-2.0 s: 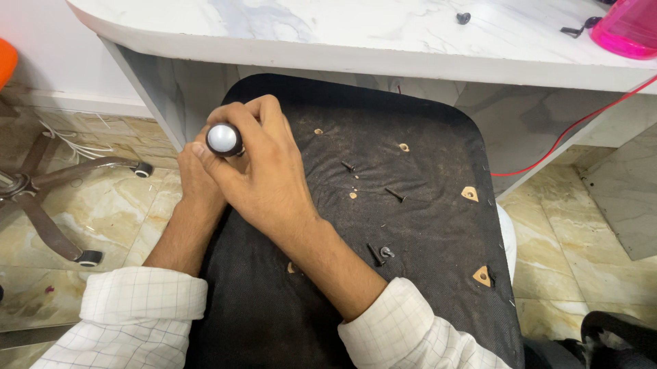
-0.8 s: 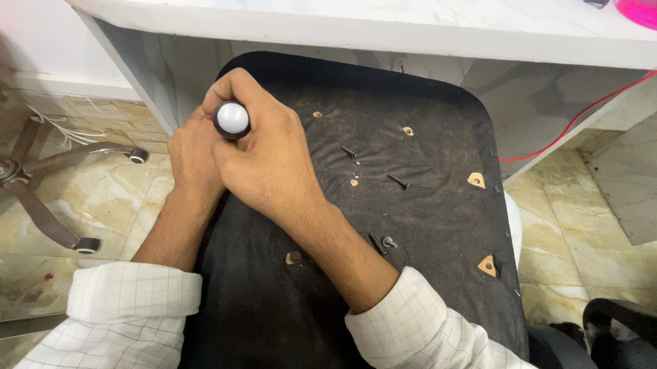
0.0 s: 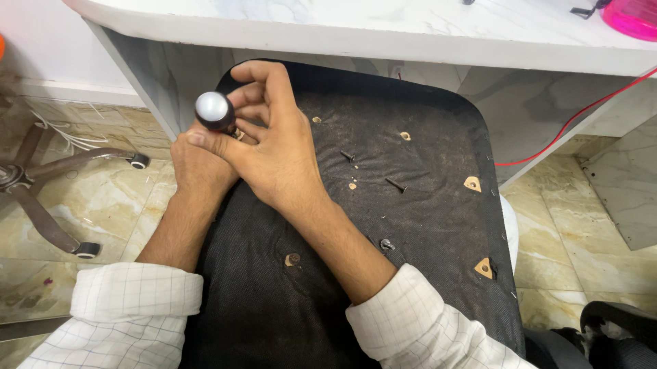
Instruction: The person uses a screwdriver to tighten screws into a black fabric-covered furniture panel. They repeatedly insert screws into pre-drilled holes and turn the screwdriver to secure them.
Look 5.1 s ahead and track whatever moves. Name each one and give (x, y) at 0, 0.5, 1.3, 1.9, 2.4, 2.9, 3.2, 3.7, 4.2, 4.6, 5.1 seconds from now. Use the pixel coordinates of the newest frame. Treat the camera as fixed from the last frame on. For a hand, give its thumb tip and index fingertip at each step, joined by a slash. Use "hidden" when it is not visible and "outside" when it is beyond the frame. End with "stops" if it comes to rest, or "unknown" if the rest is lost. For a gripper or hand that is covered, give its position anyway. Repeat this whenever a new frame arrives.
red and black screwdriver with silver cap: (218, 115) (214, 142) (214, 123) (206, 122) (214, 125) (243, 141) (246, 126) (236, 116) (257, 108) (248, 120) (244, 132)
left hand: (253, 130)/(240, 127) (243, 133)/(236, 122) (241, 129)/(233, 130) (234, 116)/(233, 110) (205, 115)/(224, 116) (259, 127)/(253, 123) (259, 127)/(234, 127) (257, 119)/(244, 117) (260, 126)/(230, 124) (265, 129)/(235, 130) (258, 130)/(243, 114)
right hand: (194, 135)/(234, 76) (213, 147)/(206, 130) (203, 142)/(216, 106) (196, 143)/(213, 97) (194, 146)/(222, 119) (193, 141)/(231, 119) (213, 122)/(249, 113) (203, 128)/(228, 104) (245, 130)/(242, 101) (217, 118)/(244, 97) (213, 124)/(242, 117)

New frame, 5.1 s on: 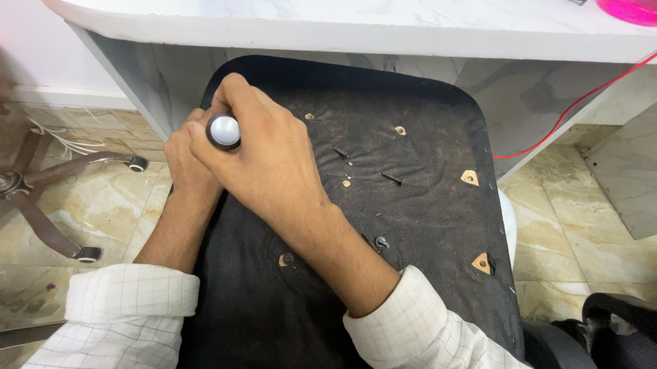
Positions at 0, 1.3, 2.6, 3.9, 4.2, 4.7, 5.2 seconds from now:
red and black screwdriver with silver cap: (224, 132) (228, 115) (239, 105) (234, 115) (211, 116) (223, 110) (232, 99)
left hand: (245, 131)/(229, 115) (249, 127)/(232, 127) (257, 129)/(228, 142) (249, 133)/(221, 130) (246, 131)/(226, 136) (240, 135)/(223, 131) (239, 123)/(215, 125)
right hand: (191, 126)/(221, 117) (197, 117)/(239, 116) (211, 108)/(249, 48) (216, 119)/(236, 72) (183, 136)/(208, 101) (208, 125)/(215, 88) (209, 121)/(228, 76)

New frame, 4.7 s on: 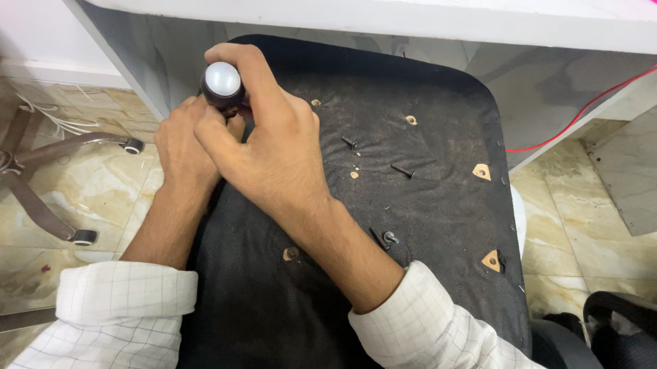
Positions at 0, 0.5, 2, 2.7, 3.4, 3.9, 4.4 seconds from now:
red and black screwdriver with silver cap: (224, 88) (235, 75) (217, 81) (214, 96) (194, 104) (227, 101) (226, 96)
left hand: (239, 118)/(221, 113) (239, 105)/(212, 106) (240, 119)/(219, 121) (234, 118)/(227, 110) (233, 116)/(222, 121) (252, 116)/(221, 111) (249, 110)/(229, 119)
right hand: (207, 105)/(215, 61) (207, 100)/(230, 48) (189, 105)/(223, 69) (190, 116)/(220, 85) (169, 121)/(195, 89) (187, 107)/(229, 71) (185, 112)/(231, 91)

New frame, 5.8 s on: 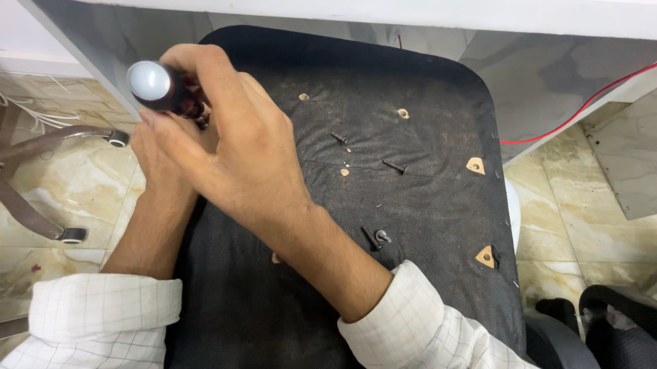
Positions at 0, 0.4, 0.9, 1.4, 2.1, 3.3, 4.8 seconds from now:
red and black screwdriver with silver cap: (169, 92) (177, 103) (180, 92) (163, 105) (168, 110) (208, 105) (232, 82)
left hand: (218, 103)/(203, 100) (229, 106)/(211, 113) (219, 114)/(197, 116) (203, 84)/(204, 81) (203, 99)/(214, 99) (246, 119)/(209, 113) (235, 105)/(209, 118)
right hand: (147, 119)/(173, 82) (141, 126)/(173, 83) (164, 114)/(181, 67) (144, 128)/(160, 91) (148, 135)/(164, 100) (157, 96)/(193, 64) (171, 77)/(244, 54)

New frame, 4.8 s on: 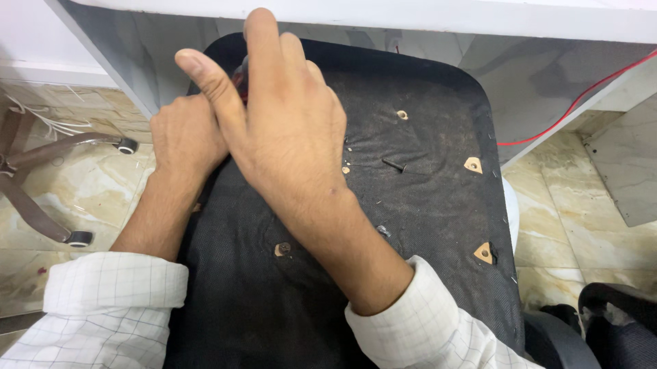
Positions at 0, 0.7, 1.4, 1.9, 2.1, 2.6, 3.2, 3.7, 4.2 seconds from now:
red and black screwdriver with silver cap: (241, 80) (232, 101) (208, 93) (212, 99) (218, 98) (221, 97) (234, 82) (278, 58) (268, 61)
left hand: (240, 105)/(215, 118) (246, 109)/(225, 116) (241, 109)/(222, 110) (242, 112)/(221, 113) (246, 105)/(234, 114) (246, 114)/(227, 118) (237, 103)/(219, 104) (214, 127)/(203, 120) (221, 110)/(206, 106)
right hand: (188, 74)/(252, 55) (171, 73)/(236, 52) (153, 90)/(206, 59) (210, 112)/(195, 71) (173, 94)/(216, 58) (209, 108)/(225, 65) (220, 85)/(233, 53) (263, 53)/(275, 34) (252, 71)/outside

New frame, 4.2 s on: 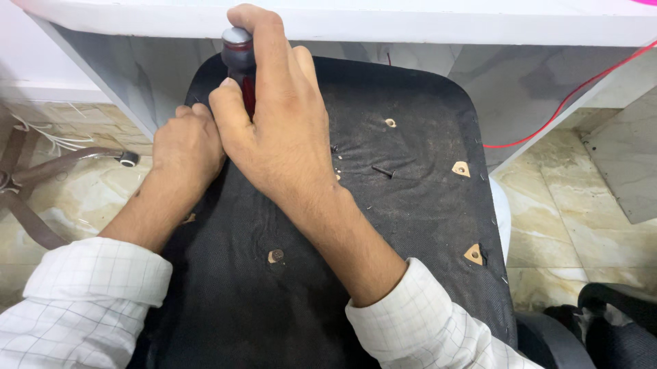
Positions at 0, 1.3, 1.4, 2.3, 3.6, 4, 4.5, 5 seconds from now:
red and black screwdriver with silver cap: (242, 77) (239, 129) (238, 128) (301, 122) (186, 196) (241, 163) (231, 168) (149, 143)
long black screw: hidden hidden hidden (217, 140) (308, 186) stops
left hand: (212, 123)/(198, 120) (210, 133)/(194, 115) (209, 132)/(191, 123) (201, 114)/(192, 145) (185, 225)/(179, 208) (198, 217)/(193, 200) (195, 224)/(190, 209) (176, 218)/(169, 211)
right hand: (228, 86)/(234, 12) (235, 149)/(241, 129) (236, 147)/(242, 128) (277, 138)/(283, 124) (158, 204)/(172, 191) (203, 183)/(206, 161) (194, 193)/(199, 173) (150, 189)/(164, 160)

